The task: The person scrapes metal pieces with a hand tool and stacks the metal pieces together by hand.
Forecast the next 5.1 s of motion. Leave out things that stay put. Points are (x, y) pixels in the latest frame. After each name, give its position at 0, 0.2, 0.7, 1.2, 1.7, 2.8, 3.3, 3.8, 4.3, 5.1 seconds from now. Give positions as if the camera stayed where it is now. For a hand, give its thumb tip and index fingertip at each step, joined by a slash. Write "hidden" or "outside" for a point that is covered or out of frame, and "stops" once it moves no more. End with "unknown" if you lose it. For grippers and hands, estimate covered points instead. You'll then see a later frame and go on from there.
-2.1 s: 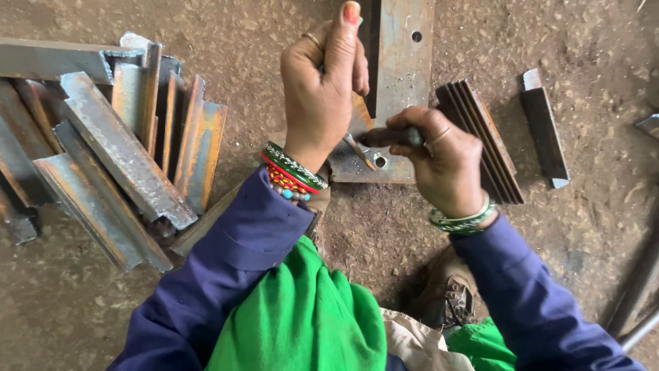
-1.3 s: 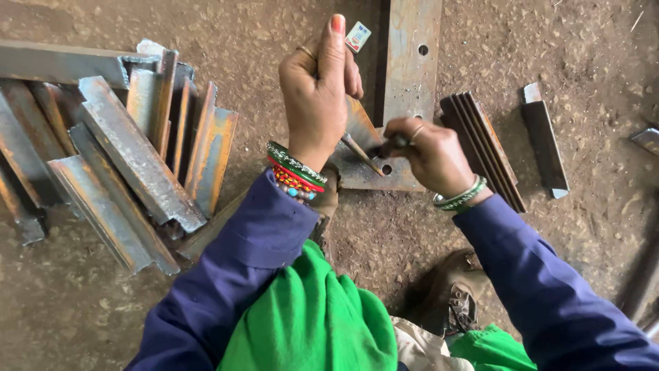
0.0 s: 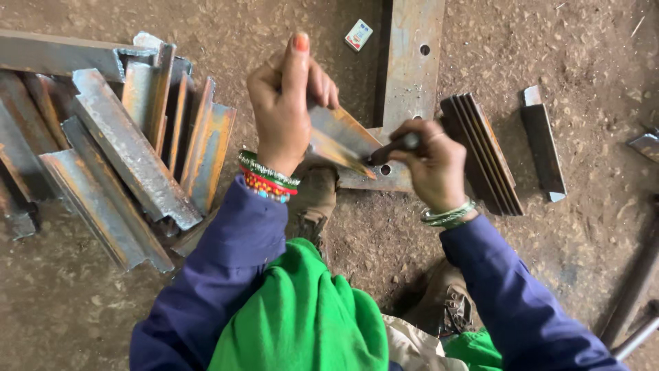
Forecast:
rusty angle iron piece: (332, 132) (339, 143) (356, 175) (360, 169) (364, 177) (344, 148) (356, 161) (328, 137) (327, 137) (327, 145)
dark steel chisel: (392, 149) (393, 148) (395, 155) (447, 147) (397, 157) (404, 168) (401, 166) (413, 147) (401, 139) (411, 133)
left hand: (297, 42)/(314, 89) (320, 69)/(329, 112) (366, 107)/(366, 139) (361, 107)/(370, 131) (366, 111)/(369, 141) (376, 115)/(377, 147) (341, 92)/(348, 132) (265, 49)/(284, 89) (258, 57)/(281, 98) (277, 70)/(296, 113)
right hand: (390, 149)/(400, 127) (393, 152)/(407, 130) (398, 146)/(422, 138) (455, 144)/(478, 131) (395, 159)/(410, 146) (408, 158)/(425, 146) (404, 158)/(416, 143) (421, 131)/(429, 115) (411, 93)/(416, 89) (422, 107)/(428, 108)

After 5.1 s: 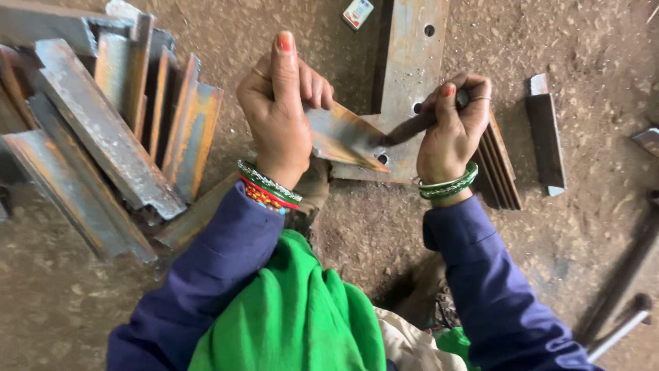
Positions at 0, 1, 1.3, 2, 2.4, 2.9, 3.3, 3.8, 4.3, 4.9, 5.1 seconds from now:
rusty angle iron piece: (334, 134) (347, 147) (344, 147) (353, 160) (349, 156) (351, 155) (327, 137) (321, 138) (345, 140) (354, 161) (352, 159)
dark steel chisel: (422, 122) (397, 146) (397, 148) (393, 149) (399, 154) (407, 160) (435, 169) (436, 180) (451, 167) (394, 150) (398, 170)
left hand: (281, 45)/(300, 95) (330, 63)/(336, 110) (326, 68)/(333, 111) (354, 85)/(358, 121) (342, 76)/(347, 117) (350, 76)/(356, 117) (251, 53)/(275, 97) (230, 64)/(254, 100) (351, 81)/(340, 115) (370, 115)/(352, 145) (372, 102)/(351, 144)
right hand: (437, 94)/(443, 95) (425, 100)/(436, 83) (420, 127)/(440, 98) (405, 127)/(417, 100) (414, 124)/(429, 100) (435, 132)/(458, 112) (467, 140)/(476, 140) (450, 189)/(467, 179) (461, 178)/(475, 162) (387, 152)/(406, 147) (393, 181)/(409, 170)

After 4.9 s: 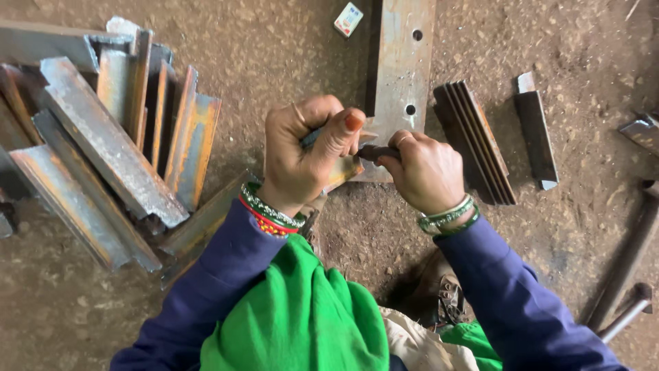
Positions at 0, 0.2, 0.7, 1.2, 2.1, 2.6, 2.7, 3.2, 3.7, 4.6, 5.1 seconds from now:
rusty angle iron piece: (342, 165) (339, 164) (325, 143) (313, 143) (321, 138) (322, 137) (323, 140) (315, 138) (297, 143) (406, 121) (388, 132)
dark steel chisel: (383, 154) (388, 173) (384, 162) (416, 177) (425, 135) (386, 132) (388, 127) (411, 119) (414, 179) (433, 158) (443, 171)
left hand: (354, 121)/(339, 150) (355, 109)/(339, 149) (366, 124)/(350, 151) (237, 70)/(260, 106) (241, 89)/(268, 121) (253, 96)/(274, 130) (254, 97)/(275, 129) (237, 90)/(261, 121) (187, 88)/(221, 114) (393, 170)/(374, 151) (378, 68)/(340, 62)
right hand: (376, 157)/(395, 150) (384, 184)/(399, 173) (378, 165)/(393, 158) (419, 180)/(431, 175) (427, 135)/(440, 127) (386, 125)/(403, 122) (388, 116)/(406, 115) (412, 120)/(428, 118) (426, 192)/(440, 189) (453, 168)/(445, 172) (450, 182)/(462, 173)

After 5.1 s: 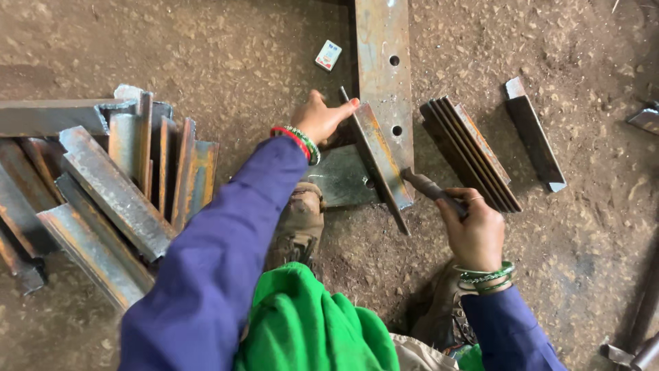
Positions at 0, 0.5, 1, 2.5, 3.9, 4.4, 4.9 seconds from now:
rusty angle iron piece: (378, 160) (375, 160) (362, 161) (366, 217) (345, 223) (358, 247) (358, 232)
dark steel chisel: (432, 192) (425, 194) (428, 193) (443, 175) (408, 169) (399, 169) (409, 163)
left hand: (357, 104)/(325, 103) (373, 132)/(354, 130) (350, 127)/(348, 129) (403, 268)/(385, 160) (382, 234)/(362, 186) (389, 251)/(381, 203) (390, 241)/(372, 190)
right hand: (440, 202)/(451, 191) (423, 206)/(439, 199) (426, 203)/(440, 198) (441, 178)/(481, 162) (407, 161)/(428, 144) (401, 169)/(416, 151) (402, 166)/(417, 146)

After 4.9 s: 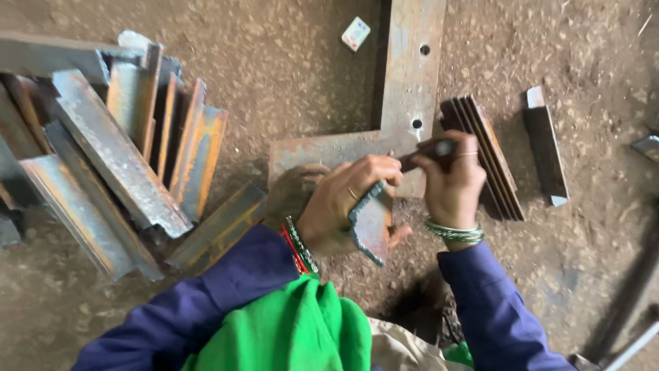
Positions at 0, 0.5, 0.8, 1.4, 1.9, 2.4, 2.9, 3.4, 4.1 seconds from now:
rusty angle iron piece: (373, 221) (375, 217) (375, 220) (368, 208) (367, 207) (354, 193) (314, 190) (336, 192) (331, 208)
dark steel chisel: (424, 156) (445, 160) (426, 165) (436, 166) (411, 171) (418, 173) (419, 178) (450, 162) (381, 185)
left hand: (403, 234)/(396, 179) (405, 232)/(396, 175) (408, 235)/(396, 176) (400, 225)/(391, 168) (402, 227)/(385, 171) (394, 236)/(370, 160) (220, 157)/(285, 160) (314, 188)/(332, 161) (310, 228)/(331, 182)
right hand: (415, 158)/(437, 140) (445, 156)/(470, 140) (421, 162)/(441, 143) (435, 168)/(453, 155) (425, 161)/(443, 147) (419, 175)/(438, 160) (425, 199)/(436, 177) (460, 181)/(470, 157) (377, 193)/(392, 186)

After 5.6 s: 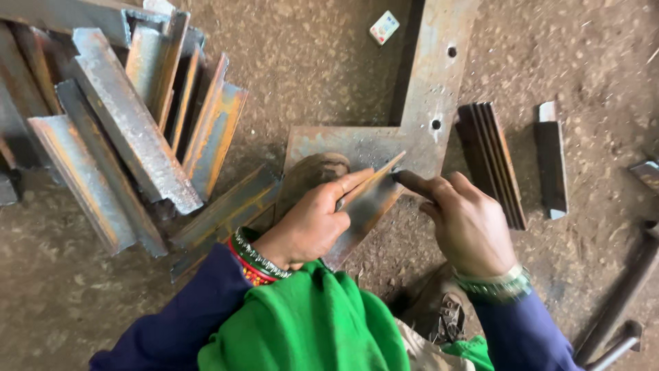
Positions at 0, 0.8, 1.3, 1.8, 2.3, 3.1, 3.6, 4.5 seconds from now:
dark steel chisel: (416, 184) (412, 191) (402, 192) (398, 204) (405, 191) (404, 196) (404, 189) (411, 191)
left hand: (345, 220)/(375, 174) (343, 215)/(368, 172) (340, 217)/(364, 172) (337, 212)/(363, 168) (338, 213)/(365, 169) (334, 211)/(359, 168) stops
right hand: (418, 203)/(404, 173) (413, 209)/(422, 189) (393, 199)/(410, 187) (394, 220)/(405, 207) (400, 194)/(413, 184) (401, 203)/(413, 191) (399, 206)/(409, 193) (409, 196)/(419, 186)

